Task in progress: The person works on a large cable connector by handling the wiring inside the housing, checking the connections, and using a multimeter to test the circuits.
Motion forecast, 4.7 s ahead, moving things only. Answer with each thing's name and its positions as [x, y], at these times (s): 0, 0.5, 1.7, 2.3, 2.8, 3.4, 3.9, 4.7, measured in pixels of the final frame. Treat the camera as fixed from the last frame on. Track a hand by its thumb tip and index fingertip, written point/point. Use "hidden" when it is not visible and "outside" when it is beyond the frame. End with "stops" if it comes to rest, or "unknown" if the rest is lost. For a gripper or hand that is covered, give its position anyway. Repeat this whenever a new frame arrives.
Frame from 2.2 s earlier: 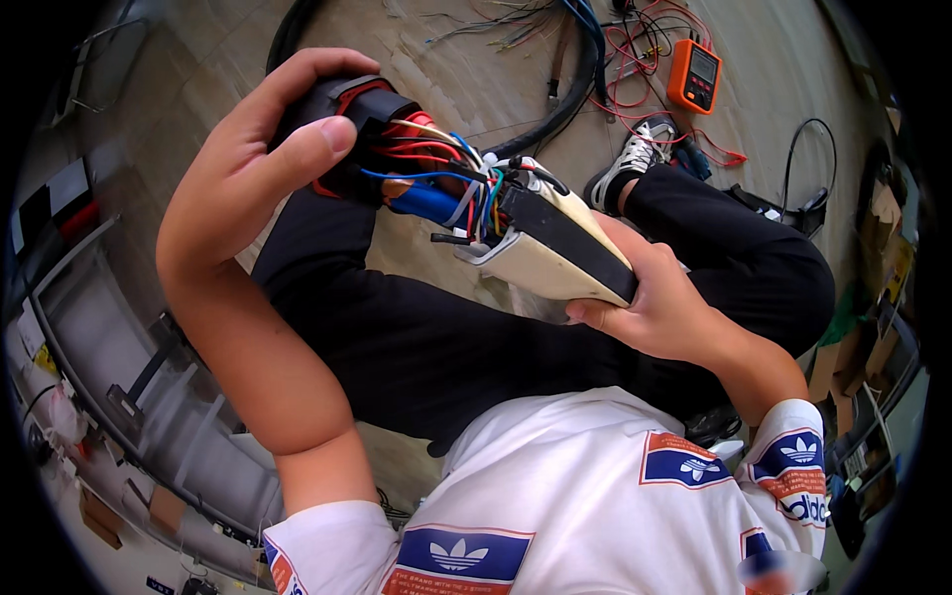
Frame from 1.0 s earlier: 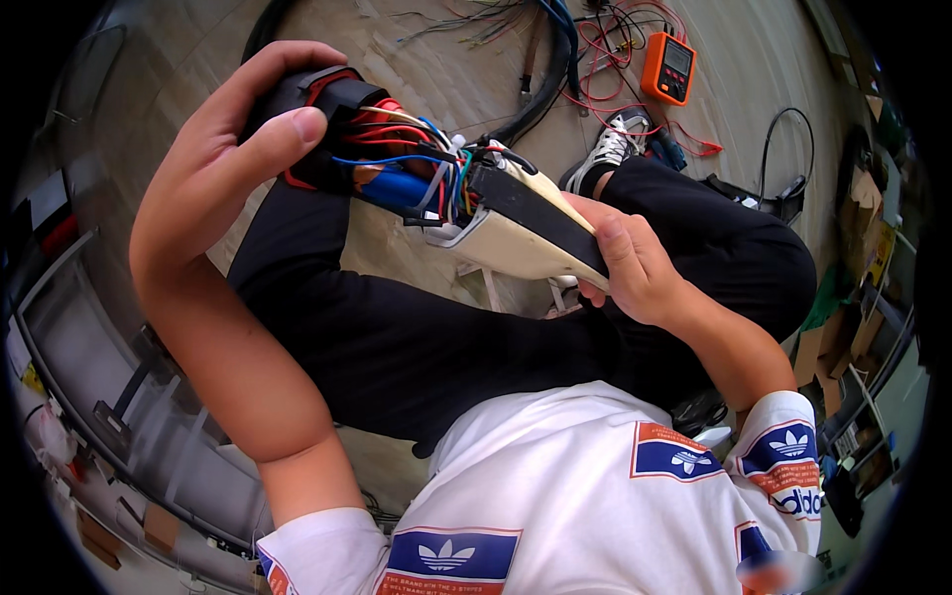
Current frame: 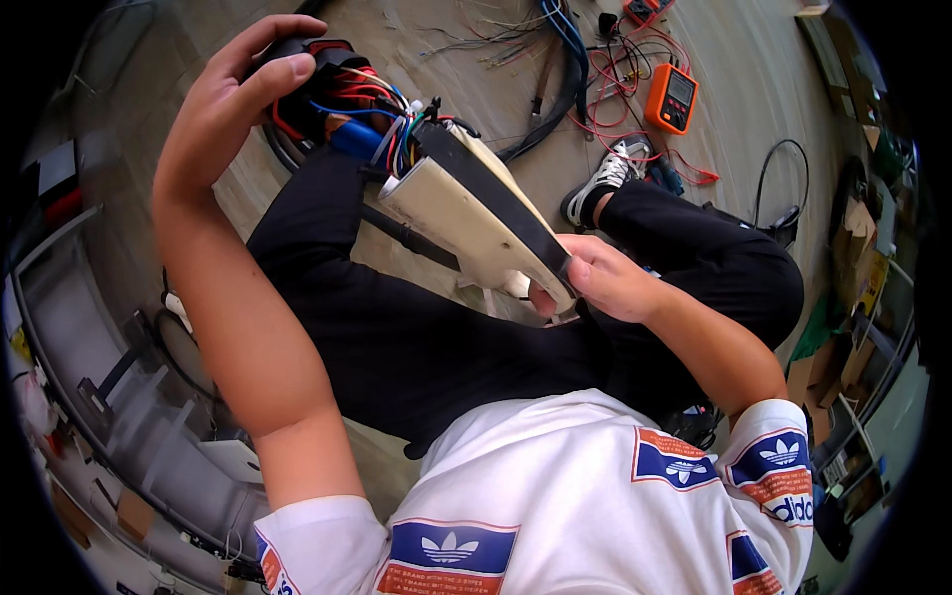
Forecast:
white and black charging connector with exposed wires: [424, 167] [409, 163] [419, 164] [480, 152] [506, 163] [498, 199] [482, 219] [500, 221]
left hand: [302, 62]/[322, 34] [297, 69]/[309, 42] [311, 74]/[320, 47] [381, 77]/[364, 49] [441, 77]/[422, 30] [403, 183]/[445, 139] [392, 218]/[422, 167] [422, 224]/[422, 192]
right hand: [574, 262]/[516, 277] [589, 252]/[528, 272] [583, 262]/[535, 280] [573, 261]/[572, 227] [550, 267]/[552, 198] [569, 275]/[557, 200] [609, 286]/[579, 209] [611, 279]/[574, 210]

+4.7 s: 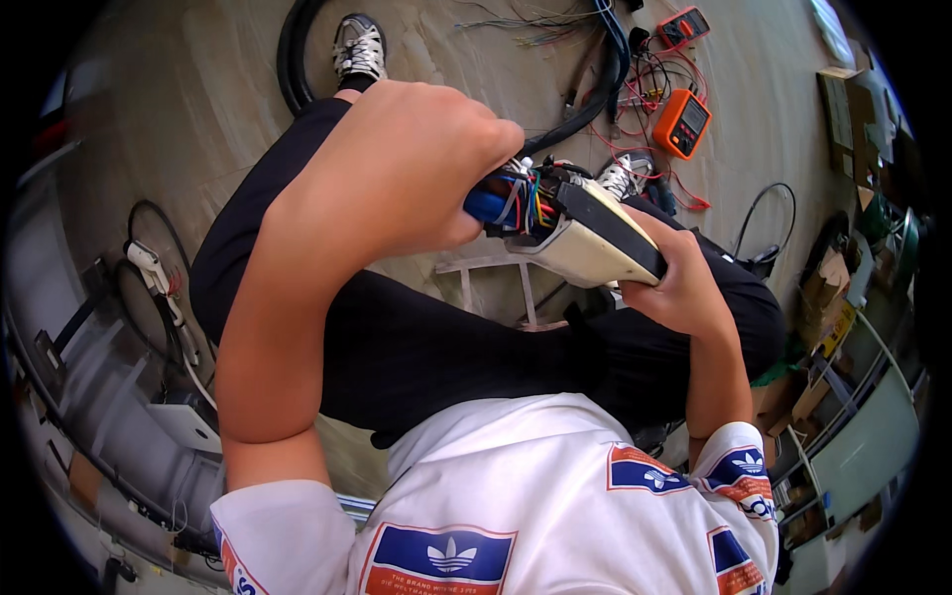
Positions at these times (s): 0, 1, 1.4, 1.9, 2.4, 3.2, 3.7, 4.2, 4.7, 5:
white and black charging connector with exposed wires: [535, 208] [555, 223] [526, 217] [524, 208] [532, 177] [556, 186] [553, 187] [563, 190] [552, 171] [555, 165]
left hand: [457, 195]/[467, 161] [465, 193]/[510, 152] [462, 213]/[517, 155] [475, 200]/[504, 166] [486, 161]/[492, 133] [499, 165]/[515, 137] [497, 167]/[514, 140] [505, 168]/[524, 141] [505, 164]/[521, 133] [514, 168]/[517, 126]
right hand: [627, 285]/[603, 211] [621, 295]/[597, 222] [611, 290]/[586, 221] [594, 283]/[577, 220] [837, 545]/[827, 510] outside outside [623, 250]/[665, 185] [512, 201]/[596, 151] [515, 171]/[597, 141]

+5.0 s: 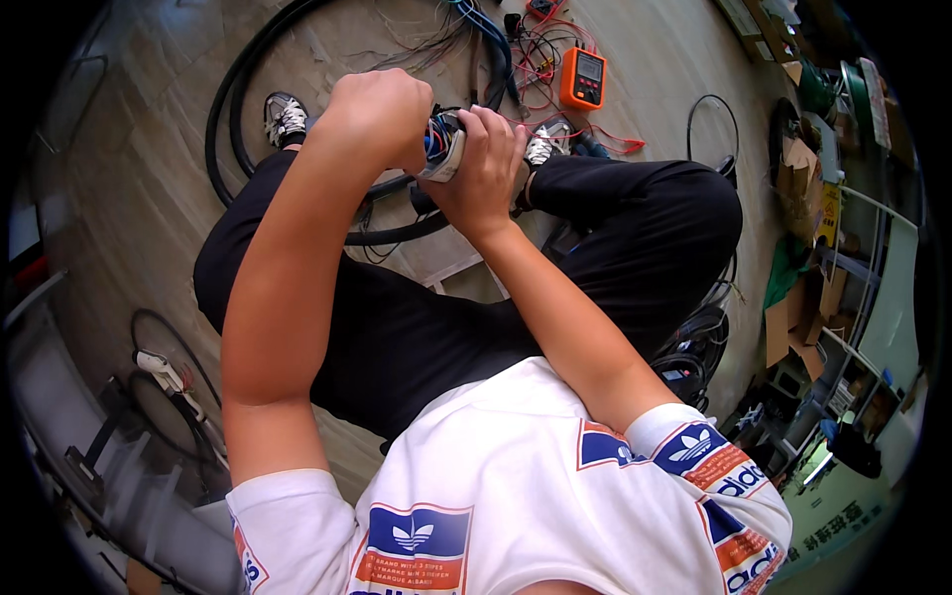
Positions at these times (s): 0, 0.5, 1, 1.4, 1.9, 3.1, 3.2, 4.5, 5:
white and black charging connector with exposed wires: [440, 146] [446, 152] [457, 154] [455, 149] [429, 165] [432, 175] [430, 174] [427, 169] [415, 170]
left hand: [402, 160]/[397, 128] [416, 179]/[400, 155] [430, 203]/[407, 180] [427, 204]/[412, 184] [403, 203]/[390, 165] [419, 222]/[403, 177] [418, 221]/[401, 176] [407, 211]/[392, 167] [395, 210]/[383, 165]
right hand: [420, 167]/[465, 112] [426, 169]/[466, 112] [439, 169]/[469, 116] [441, 163]/[468, 113] [427, 175]/[446, 117] [431, 179]/[452, 126] [429, 178]/[451, 125] [423, 176]/[447, 124] [414, 177]/[439, 124]

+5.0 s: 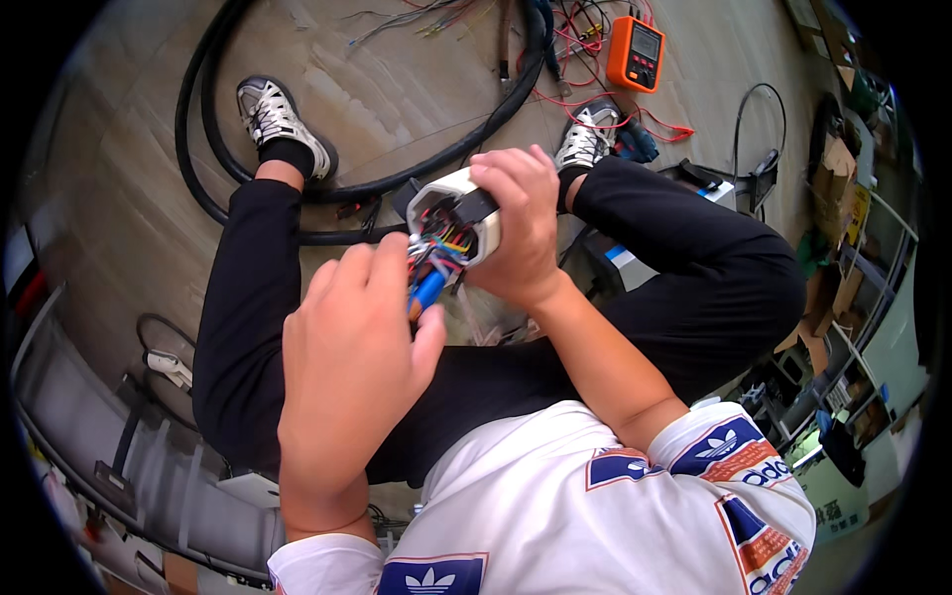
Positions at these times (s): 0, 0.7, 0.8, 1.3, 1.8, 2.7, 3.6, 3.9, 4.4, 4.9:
white and black charging connector with exposed wires: [443, 241] [499, 196] [494, 198] [453, 229] [437, 240] [432, 249] [432, 248] [461, 248] [514, 339] [547, 315]
left hand: [422, 312]/[399, 246] [493, 288]/[449, 239] [492, 290]/[448, 244] [435, 315]/[409, 235] [405, 331]/[397, 238] [411, 347]/[416, 291] [401, 325]/[394, 236] [431, 301]/[409, 214] [499, 396]/[483, 329] [537, 386]/[528, 339]
right hand: [439, 227]/[476, 170] [484, 193]/[530, 136] [476, 203]/[529, 137] [449, 216]/[491, 151] [433, 227]/[468, 172] [435, 231]/[464, 182] [443, 259]/[469, 181] [477, 289]/[515, 224] [532, 318]/[486, 324] [539, 321]/[524, 327]

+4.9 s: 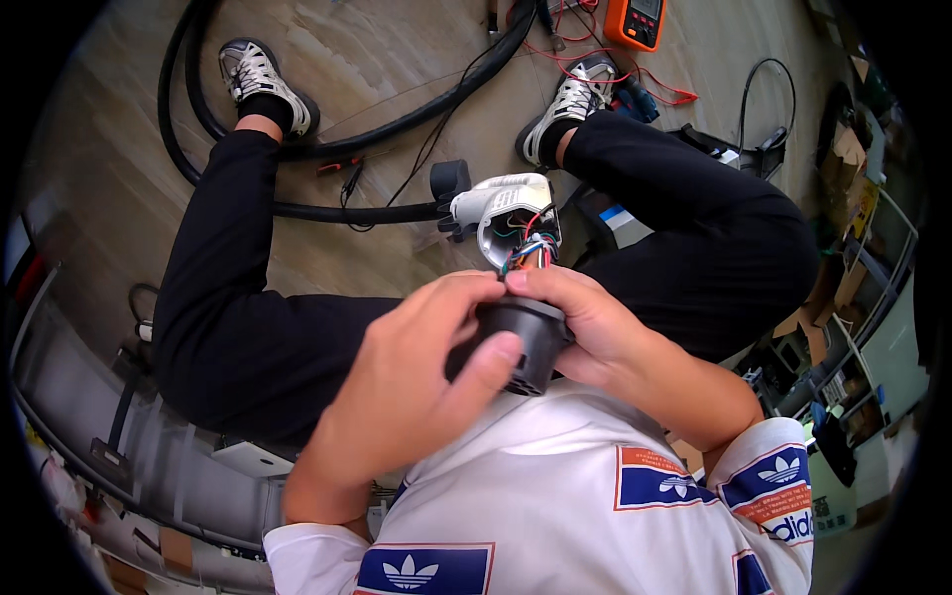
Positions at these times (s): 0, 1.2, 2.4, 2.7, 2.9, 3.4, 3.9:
white and black charging connector with exposed wires: [521, 260] [630, 200] [640, 200] [639, 207] [649, 210] [655, 197] [651, 199]
left hand: [503, 341]/[496, 285] [593, 288]/[621, 227] [566, 273]/[590, 203] [582, 260]/[595, 212] [589, 246]/[587, 239] [609, 214]/[615, 194] [603, 208]/[601, 190]
right hand: [513, 268]/[498, 277] [667, 355]/[606, 283] [683, 302]/[611, 254] [681, 308]/[608, 267] [679, 330]/[608, 299] [692, 307]/[621, 279] [695, 299]/[617, 277]

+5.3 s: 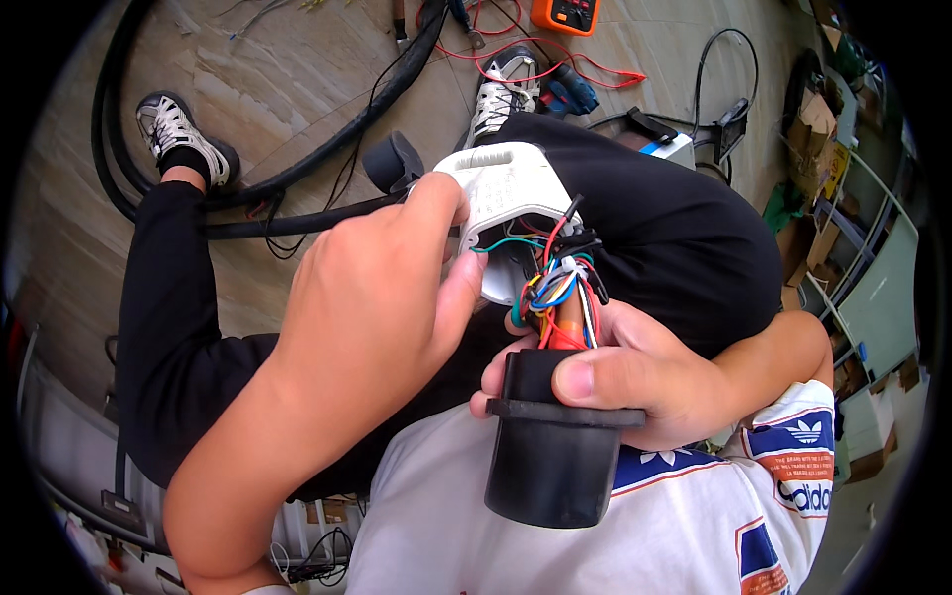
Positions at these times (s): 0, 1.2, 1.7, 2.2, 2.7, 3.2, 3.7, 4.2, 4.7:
white and black charging connector with exposed wires: [543, 283] [557, 286] [560, 309] [548, 291] [533, 278] [530, 285] [512, 308] [384, 324] [312, 320]
left hand: [459, 261]/[446, 223] [532, 282]/[535, 261] [570, 269]/[556, 252] [527, 263]/[515, 266] [473, 321]/[463, 309] [450, 317]/[454, 266] [479, 464]/[511, 342] [424, 437]/[325, 214] unknown
right hand: [549, 371]/[498, 346] [534, 383]/[487, 345] [530, 391]/[479, 354] [531, 391]/[486, 333] [538, 385]/[486, 329] [538, 392]/[488, 337] [504, 380]/[465, 358] [491, 240]/[384, 313] [484, 319]/[427, 177]

